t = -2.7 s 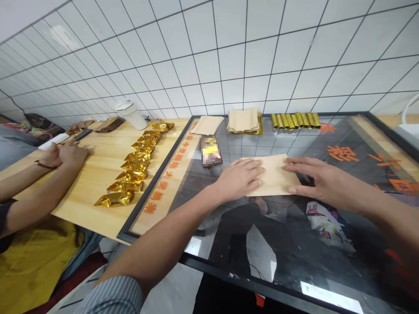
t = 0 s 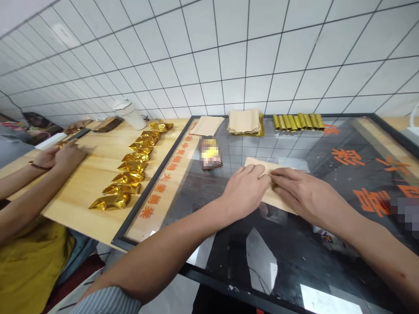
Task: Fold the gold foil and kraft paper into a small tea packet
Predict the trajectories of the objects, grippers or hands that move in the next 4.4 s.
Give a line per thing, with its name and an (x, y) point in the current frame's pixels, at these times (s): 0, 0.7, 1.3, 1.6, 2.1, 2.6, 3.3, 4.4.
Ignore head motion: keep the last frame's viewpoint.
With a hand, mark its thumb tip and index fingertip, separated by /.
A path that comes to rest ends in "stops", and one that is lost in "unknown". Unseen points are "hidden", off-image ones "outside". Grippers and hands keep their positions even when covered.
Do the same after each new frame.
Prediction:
left hand: (266, 185)/(262, 186) (268, 190)/(264, 172) (267, 186)/(262, 170) (268, 186)/(261, 171) (268, 182)/(271, 173) (267, 186)/(264, 169) (266, 183)/(265, 164) (268, 183)/(261, 164)
right hand: (278, 186)/(268, 183) (279, 184)/(273, 169) (283, 180)/(275, 166) (275, 184)/(265, 170) (278, 181)/(270, 168) (288, 174)/(280, 163) (260, 184)/(256, 162) (267, 180)/(263, 164)

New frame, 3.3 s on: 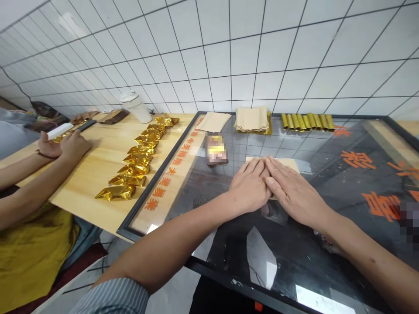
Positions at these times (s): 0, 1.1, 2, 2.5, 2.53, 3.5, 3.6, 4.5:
right hand: (266, 182)/(263, 161) (273, 178)/(269, 163) (276, 177)/(272, 162) (274, 174)/(272, 160) (274, 174)/(272, 160) (274, 177)/(272, 162) (275, 178)/(272, 163) (273, 186)/(267, 161)

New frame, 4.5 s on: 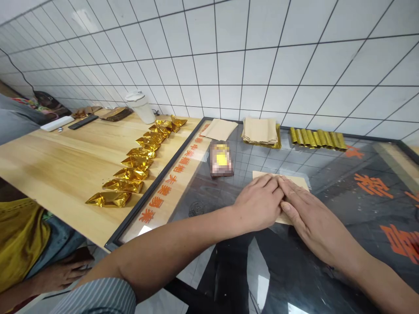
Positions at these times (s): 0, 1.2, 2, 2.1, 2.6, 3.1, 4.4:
right hand: (283, 207)/(278, 179) (281, 208)/(276, 181) (289, 202)/(283, 182) (293, 199)/(287, 181) (277, 201)/(273, 177) (280, 199)/(273, 177) (286, 199)/(279, 180)

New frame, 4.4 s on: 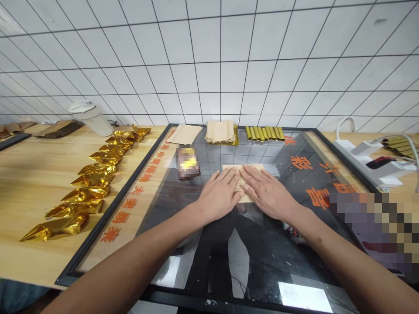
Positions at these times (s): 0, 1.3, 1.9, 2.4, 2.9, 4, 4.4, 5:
left hand: (241, 191)/(240, 176) (239, 188)/(237, 180) (241, 191)/(238, 176) (229, 176)/(223, 162) (244, 193)/(241, 177) (243, 193)/(241, 179) (243, 190)/(244, 175) (241, 192)/(239, 176)
right hand: (245, 187)/(240, 172) (245, 186)/(243, 171) (250, 183)/(248, 168) (250, 182)/(248, 169) (250, 183)/(248, 169) (254, 180)/(252, 167) (240, 186)/(237, 170) (246, 184)/(243, 170)

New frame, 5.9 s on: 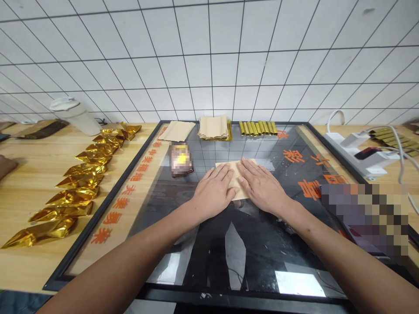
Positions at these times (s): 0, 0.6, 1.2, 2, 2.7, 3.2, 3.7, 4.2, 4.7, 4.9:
left hand: (236, 187)/(233, 172) (236, 187)/(233, 172) (241, 201)/(237, 196) (229, 178)/(228, 187) (222, 179)/(220, 183) (225, 168)/(223, 161) (228, 165)/(229, 165) (227, 173)/(229, 177) (222, 176)/(227, 178) (222, 176)/(226, 178)
right hand: (240, 179)/(238, 165) (241, 179)/(238, 165) (256, 167)/(249, 163) (251, 174)/(255, 187) (248, 175)/(257, 179) (249, 175)/(255, 177) (250, 175)/(255, 175) (249, 174)/(249, 177) stops

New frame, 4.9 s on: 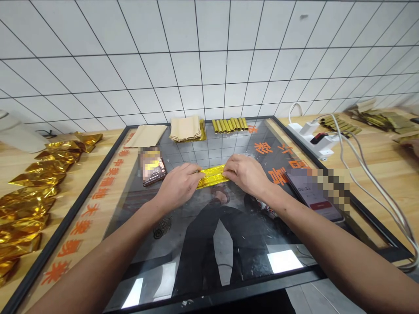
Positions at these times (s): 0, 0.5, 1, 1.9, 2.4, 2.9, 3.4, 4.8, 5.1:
left hand: (198, 178)/(204, 179) (197, 177)/(203, 179) (199, 178)/(204, 179) (200, 178)/(204, 179) (192, 172)/(199, 170) (190, 170)/(195, 171) (195, 171)/(202, 172) (212, 195)/(208, 168) (212, 194)/(206, 167)
right hand: (225, 171)/(226, 174) (225, 172)/(226, 175) (225, 172)/(226, 176) (225, 172)/(226, 175) (225, 170)/(224, 172) (220, 179)/(218, 175) (220, 179)/(220, 180) (216, 182)/(212, 166) (215, 183)/(214, 166)

